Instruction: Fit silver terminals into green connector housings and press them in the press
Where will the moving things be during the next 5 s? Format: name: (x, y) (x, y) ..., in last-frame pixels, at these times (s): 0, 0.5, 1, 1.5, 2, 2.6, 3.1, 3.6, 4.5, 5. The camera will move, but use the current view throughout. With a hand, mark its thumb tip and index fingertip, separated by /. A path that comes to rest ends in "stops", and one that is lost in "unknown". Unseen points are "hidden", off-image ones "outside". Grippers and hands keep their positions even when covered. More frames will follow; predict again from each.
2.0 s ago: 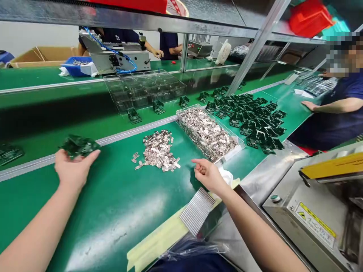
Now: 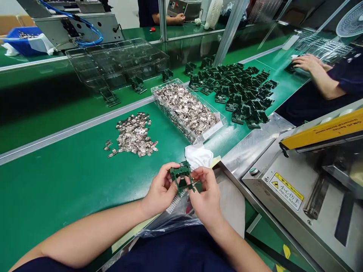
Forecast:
green connector housing: (182, 177) (182, 181) (185, 190) (176, 177) (154, 166) (138, 155) (163, 172) (174, 172) (171, 168) (183, 171)
sheet of small silver strips: (173, 204) (173, 204) (173, 204) (173, 204) (167, 199) (171, 196) (163, 212) (175, 207) (176, 208) (180, 202)
left hand: (181, 180)/(180, 167) (182, 183)/(180, 169) (186, 191)/(183, 176) (179, 181)/(171, 166) (160, 174)/(151, 165) (146, 164)/(135, 158) (167, 178)/(160, 167) (177, 176)/(170, 164) (175, 175)/(167, 161) (183, 177)/(181, 162)
right hand: (188, 179)/(193, 173) (187, 181)/(193, 177) (189, 190)/(198, 188) (192, 188)/(194, 180) (176, 200)/(167, 184) (173, 201)/(168, 197) (158, 233)/(162, 211) (173, 231)/(175, 207) (178, 222)/(176, 202) (182, 205)/(178, 211)

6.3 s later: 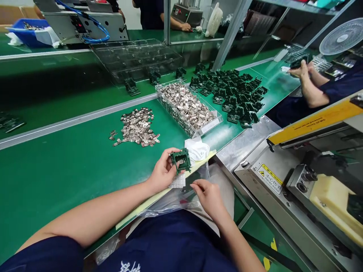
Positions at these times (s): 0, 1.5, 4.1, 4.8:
green connector housing: (180, 160) (284, 216) hidden hidden
green connector housing: (356, 206) (356, 206) (109, 91) (118, 90)
green connector housing: (10, 122) (10, 122) (10, 122) (13, 109)
left hand: (183, 162)/(179, 152) (254, 203)/(264, 182) (117, 95)/(100, 86) (51, 119)/outside
right hand: (193, 184)/(191, 188) (297, 241)/(317, 209) (198, 158)/(195, 154) (166, 136)/(162, 132)

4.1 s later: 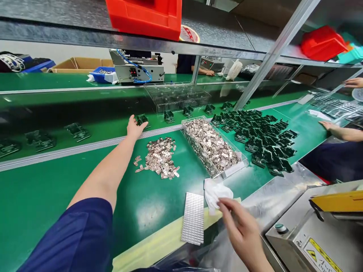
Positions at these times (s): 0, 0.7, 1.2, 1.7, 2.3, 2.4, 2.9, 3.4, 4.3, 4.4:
green connector housing: (141, 119) (151, 120) stops
green connector housing: (78, 132) (75, 132) (103, 149) (149, 179) (180, 210) (180, 209) (182, 215) (179, 218) (211, 254) (218, 259)
small silver terminal: hidden hidden (181, 169) (184, 185) (191, 217) (190, 216) hidden hidden hidden hidden
left hand: (148, 124)/(136, 117) (93, 139)/(63, 128) unknown
right hand: (222, 211)/(218, 204) (184, 171)/(181, 166) (184, 170)/(184, 171) (190, 175)/(188, 176) (196, 220)/(193, 220) (195, 219)/(191, 219) (186, 216)/(186, 224) (183, 220)/(182, 221) (206, 253)/(212, 256) (210, 257)/(216, 261)

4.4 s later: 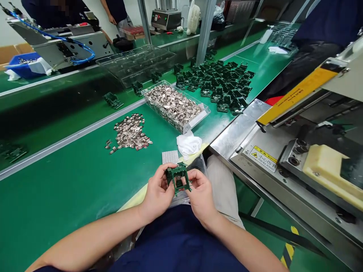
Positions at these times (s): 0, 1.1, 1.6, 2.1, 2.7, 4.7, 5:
green connector housing: hidden hidden hidden hidden hidden (238, 169) (187, 126)
green connector housing: (179, 178) (171, 152) (170, 154) (174, 157) (178, 159) hidden hidden
left hand: (180, 180)/(176, 167) (172, 155)/(167, 145) (171, 155)/(168, 148) (173, 161)/(171, 150) (176, 165)/(176, 152) (239, 175)/(246, 160) (179, 135)/(181, 116)
right hand: (176, 180)/(185, 182) (176, 184)/(176, 193) (189, 179)/(184, 185) (178, 160)/(176, 162) (180, 160)/(188, 160) unknown

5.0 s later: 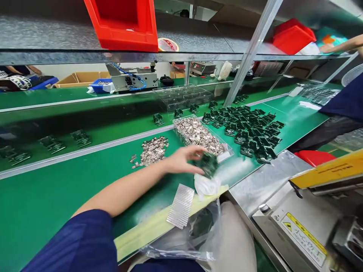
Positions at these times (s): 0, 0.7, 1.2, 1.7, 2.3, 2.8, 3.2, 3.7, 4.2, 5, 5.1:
green connector housing: (208, 164) (146, 122) stops
green connector housing: (81, 138) (81, 138) (81, 138) (117, 158) (185, 195) (187, 196) (187, 197) (187, 199) (196, 204) (189, 190) (189, 189)
small silver terminal: hidden hidden (171, 167) (176, 185) (188, 201) hidden hidden hidden hidden hidden hidden
left hand: (201, 174)/(206, 155) (120, 138)/(113, 132) (91, 144)/(75, 136) unknown

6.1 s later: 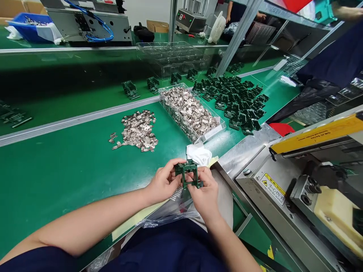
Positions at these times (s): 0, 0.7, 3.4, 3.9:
green connector housing: (188, 174) (296, 234) hidden hidden
green connector housing: (14, 115) (14, 115) (14, 115) outside
left hand: (183, 176)/(186, 163) (261, 218)/(265, 189) (72, 114)/(57, 108) (54, 108)/(14, 101)
right hand: (187, 174)/(187, 179) (310, 267)/(328, 231) (164, 143)/(163, 144) (159, 143)/(160, 144)

